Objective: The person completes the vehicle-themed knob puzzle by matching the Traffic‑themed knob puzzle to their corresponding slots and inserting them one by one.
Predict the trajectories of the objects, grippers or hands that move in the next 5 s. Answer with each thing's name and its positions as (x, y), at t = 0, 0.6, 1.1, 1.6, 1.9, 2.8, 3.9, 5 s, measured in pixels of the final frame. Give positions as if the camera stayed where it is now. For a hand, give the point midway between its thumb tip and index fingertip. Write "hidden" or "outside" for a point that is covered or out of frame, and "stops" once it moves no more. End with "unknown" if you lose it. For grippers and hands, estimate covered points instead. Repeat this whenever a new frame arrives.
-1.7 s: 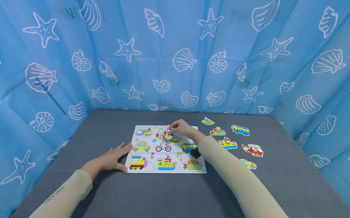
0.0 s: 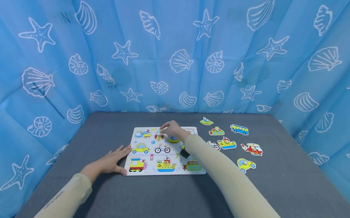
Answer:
flying saucer puzzle piece: (206, 122) (206, 122) (206, 122) (206, 122) (206, 122) (206, 122) (196, 126) (186, 132)
right hand: (163, 131) (182, 124) (197, 119) (206, 119) (209, 119) (210, 122) (200, 124) (191, 130)

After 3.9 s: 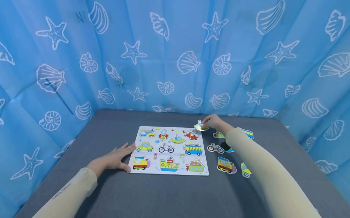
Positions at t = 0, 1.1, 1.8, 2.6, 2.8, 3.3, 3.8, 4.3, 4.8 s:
flying saucer puzzle piece: (201, 127) (191, 132) (183, 137) (177, 140) stops
right hand: (205, 125) (195, 131) (188, 136) (181, 139) (181, 139) (189, 133) (204, 132) (213, 132) (221, 132)

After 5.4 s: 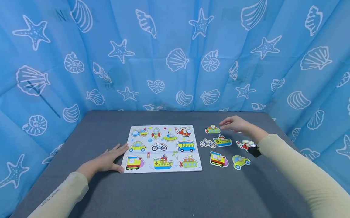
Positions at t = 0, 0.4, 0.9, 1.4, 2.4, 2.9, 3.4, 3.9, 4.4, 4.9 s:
red helicopter puzzle piece: (247, 145) (247, 145) (247, 145) (247, 145) (248, 147) (248, 146) (244, 142) (240, 139) (229, 137) (219, 134)
right hand: (223, 126) (231, 128) (244, 136) (252, 144) stops

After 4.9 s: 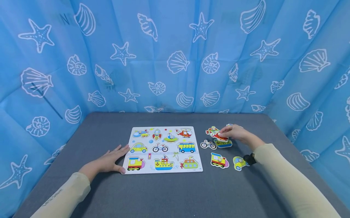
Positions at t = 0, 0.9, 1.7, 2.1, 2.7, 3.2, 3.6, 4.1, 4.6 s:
red helicopter puzzle piece: (219, 135) (207, 134) (198, 132) (193, 132) (187, 132) stops
right hand: (221, 134) (210, 132) (201, 132) (196, 130) (190, 129) (187, 131) (187, 131) (197, 124) (209, 126)

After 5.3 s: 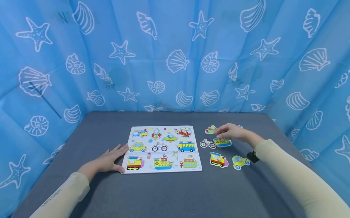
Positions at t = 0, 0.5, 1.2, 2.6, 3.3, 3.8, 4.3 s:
yellow car puzzle piece: (241, 162) (241, 162) (241, 162) (241, 162) (235, 153) (226, 149) (217, 146)
right hand: (219, 136) (228, 143) (238, 153) (243, 160) (236, 151) (229, 147) (221, 144)

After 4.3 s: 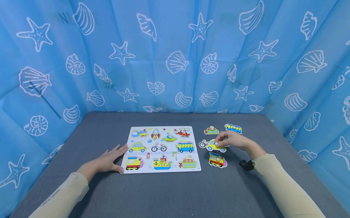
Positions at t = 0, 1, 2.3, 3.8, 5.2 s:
yellow car puzzle piece: (216, 147) (199, 144) (178, 143) (153, 145) (137, 148)
right hand: (219, 145) (202, 142) (181, 141) (155, 143) (140, 146)

